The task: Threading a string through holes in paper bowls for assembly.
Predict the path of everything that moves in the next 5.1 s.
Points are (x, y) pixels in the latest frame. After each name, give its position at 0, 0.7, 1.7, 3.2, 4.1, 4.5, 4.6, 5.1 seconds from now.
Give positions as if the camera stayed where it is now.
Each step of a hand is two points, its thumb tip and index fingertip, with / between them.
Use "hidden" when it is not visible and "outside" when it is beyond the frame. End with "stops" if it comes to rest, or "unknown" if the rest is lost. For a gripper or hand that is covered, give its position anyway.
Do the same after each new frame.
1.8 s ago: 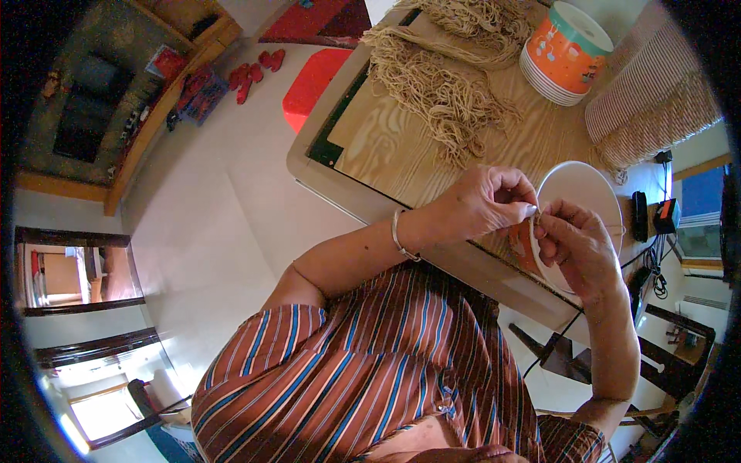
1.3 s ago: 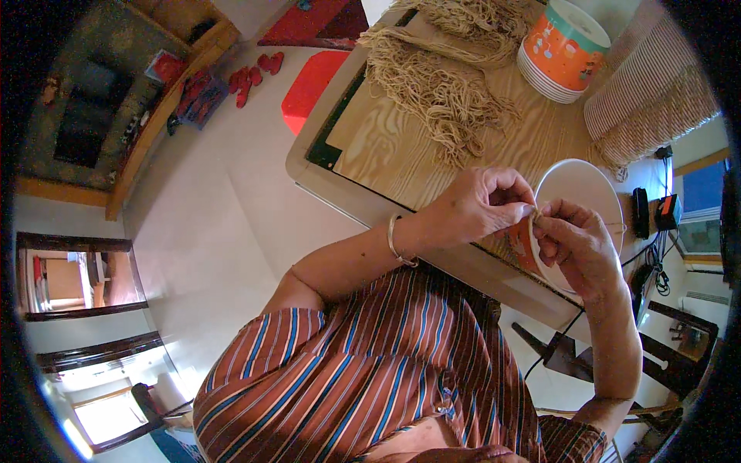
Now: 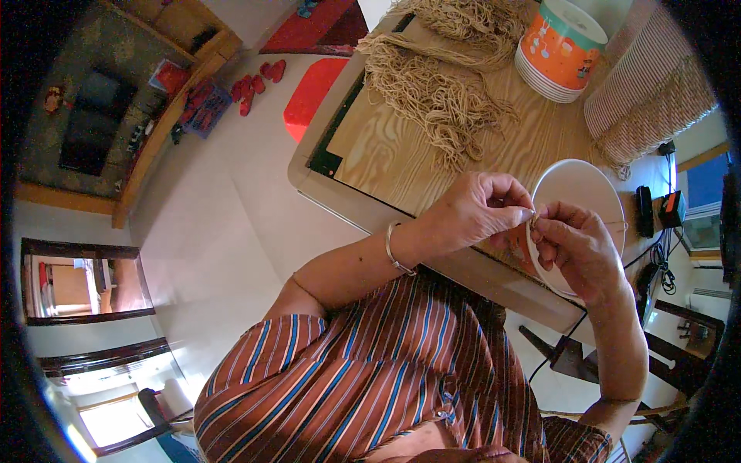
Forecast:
left hand: (524, 217)/(527, 213) (526, 220)/(528, 210) (519, 218)/(523, 214) (520, 215)/(522, 213) (523, 214)/(513, 217) (514, 225)/(511, 222) (512, 229)/(510, 225) (512, 223)/(520, 217)

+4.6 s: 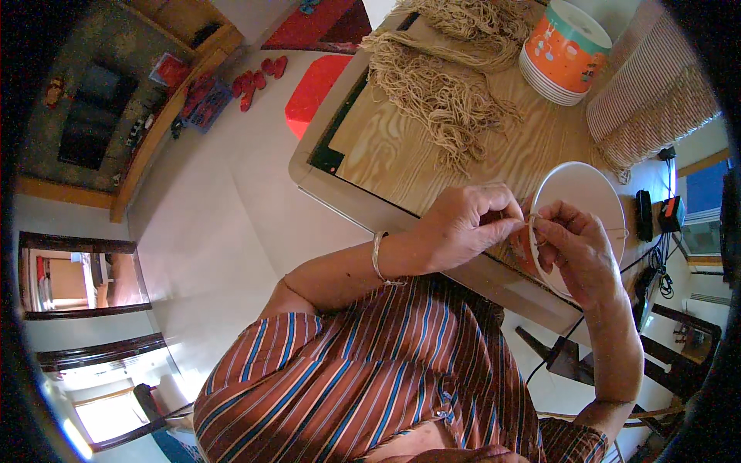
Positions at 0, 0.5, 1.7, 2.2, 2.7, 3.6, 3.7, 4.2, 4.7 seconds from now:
left hand: (515, 229)/(513, 225) (515, 223)/(523, 218) (525, 224)/(524, 216) (523, 228)/(525, 219) (523, 227)/(522, 219) (520, 224)/(522, 217) (518, 224)/(521, 215) (516, 224)/(526, 214) (527, 227)/(541, 218)

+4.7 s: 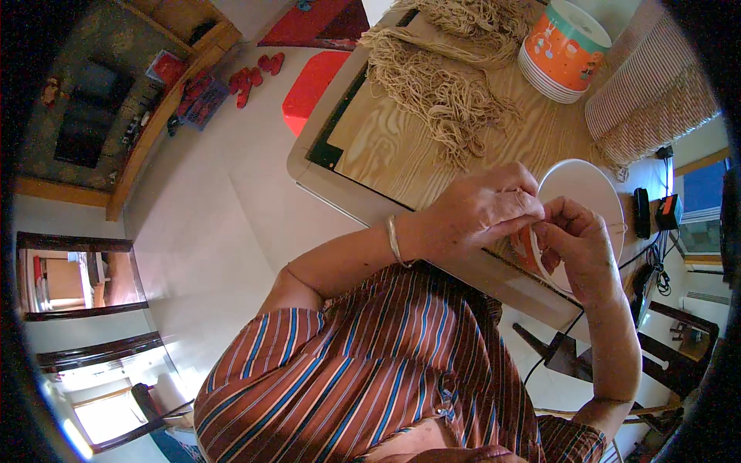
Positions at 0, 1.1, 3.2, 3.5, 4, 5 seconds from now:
piece of tan string: (540, 220) (532, 227) stops
left hand: (527, 222)/(540, 213) (506, 235)/(518, 220) (516, 198)/(522, 183) (505, 234)/(504, 227) (522, 230)/(521, 221) (523, 224)/(521, 219)

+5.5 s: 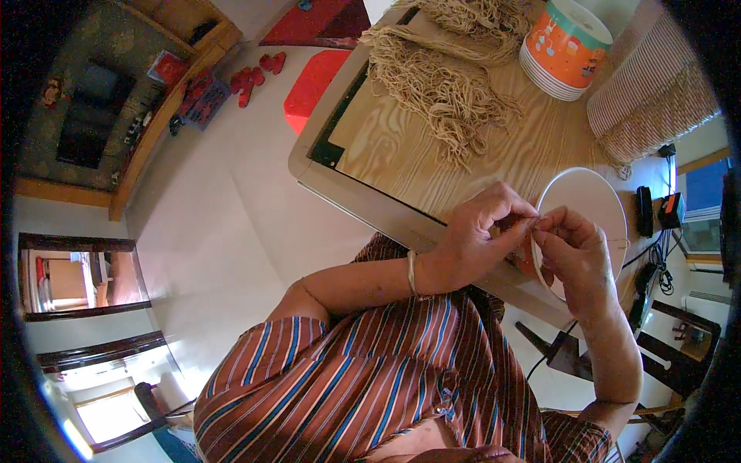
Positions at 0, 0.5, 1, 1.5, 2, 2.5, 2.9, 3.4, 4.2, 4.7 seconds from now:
left hand: (528, 226)/(530, 215) (522, 236)/(529, 222) (529, 234)/(531, 220) (528, 235)/(537, 220) (528, 225)/(533, 219) (533, 220)/(535, 226) (534, 223)/(535, 223) (539, 230)/(537, 224) (526, 235)/(526, 227) (523, 239)/(524, 229)
right hand: (540, 234)/(539, 235) (541, 236)/(543, 238) (546, 233)/(552, 235) (547, 229)/(551, 234) (548, 225)/(549, 229) (548, 230)/(552, 225) (547, 236)/(550, 226) (553, 227)/(554, 226) stops

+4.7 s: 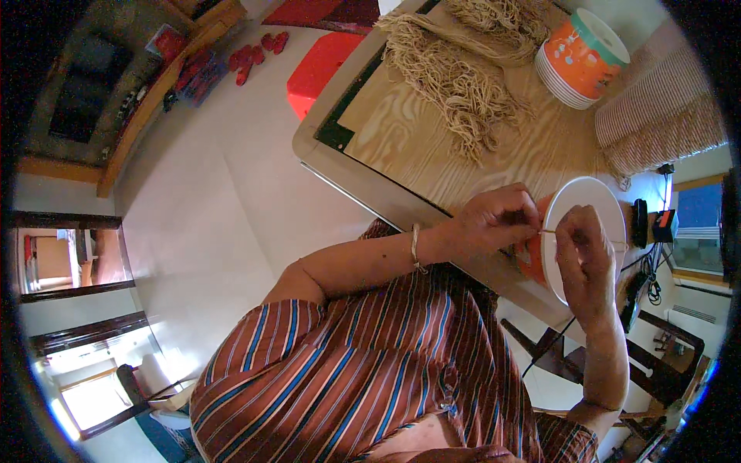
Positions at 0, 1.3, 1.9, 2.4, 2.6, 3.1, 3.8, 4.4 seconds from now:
orange printed paper bowl: (573, 241) (574, 240) (575, 242) (574, 247) (577, 247) (564, 273) (555, 275) (543, 297)
piece of tan string: (550, 233) (559, 232) (556, 223) (554, 212) (560, 210) (591, 208) (550, 206) (553, 231)
left hand: (531, 238)/(532, 228) (539, 240)/(542, 227) (530, 220)/(530, 218) (521, 189)/(524, 179) (545, 236)/(542, 218) (543, 215)/(541, 207) (547, 209)/(538, 204) (544, 235)/(553, 218)
right hand: (563, 231)/(566, 232) (579, 221)/(584, 188) (575, 222)/(572, 200) (574, 213)/(572, 197) (575, 208)/(573, 192) (628, 215)/(629, 194) (576, 240)/(568, 231) (574, 328)/(574, 327)

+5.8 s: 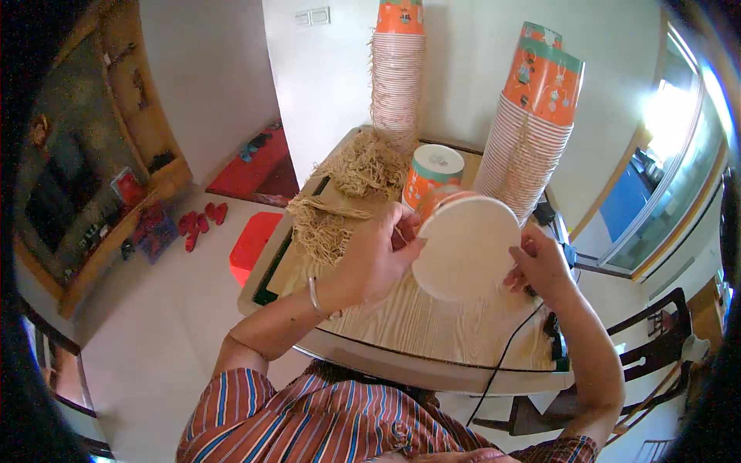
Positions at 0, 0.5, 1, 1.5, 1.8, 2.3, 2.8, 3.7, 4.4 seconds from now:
orange printed paper bowl: (467, 244) (489, 53) (549, 0) (559, 18) (555, 28) (553, 46) (551, 63) (549, 76) (546, 78)
piece of tan string: (402, 235) hidden hidden hidden hidden (541, 71) (540, 97) (532, 115) (527, 118)
left hand: (423, 242)/(416, 228) (440, 28)/(422, 29) outside (525, 30)/(526, 19) (531, 48)/(530, 35) (520, 72)/(522, 60) (510, 90)/(517, 85) (504, 103)/(513, 94) (503, 104)/(512, 96)
right hand: (512, 250)/(514, 248) (553, 70)/(549, 66) (584, 5)/(587, 13) (588, 60)/(587, 55) (583, 78)/(580, 75) (581, 97)/(580, 93) (579, 108)/(580, 101) (580, 121)/(579, 112) (578, 126)/(576, 115)

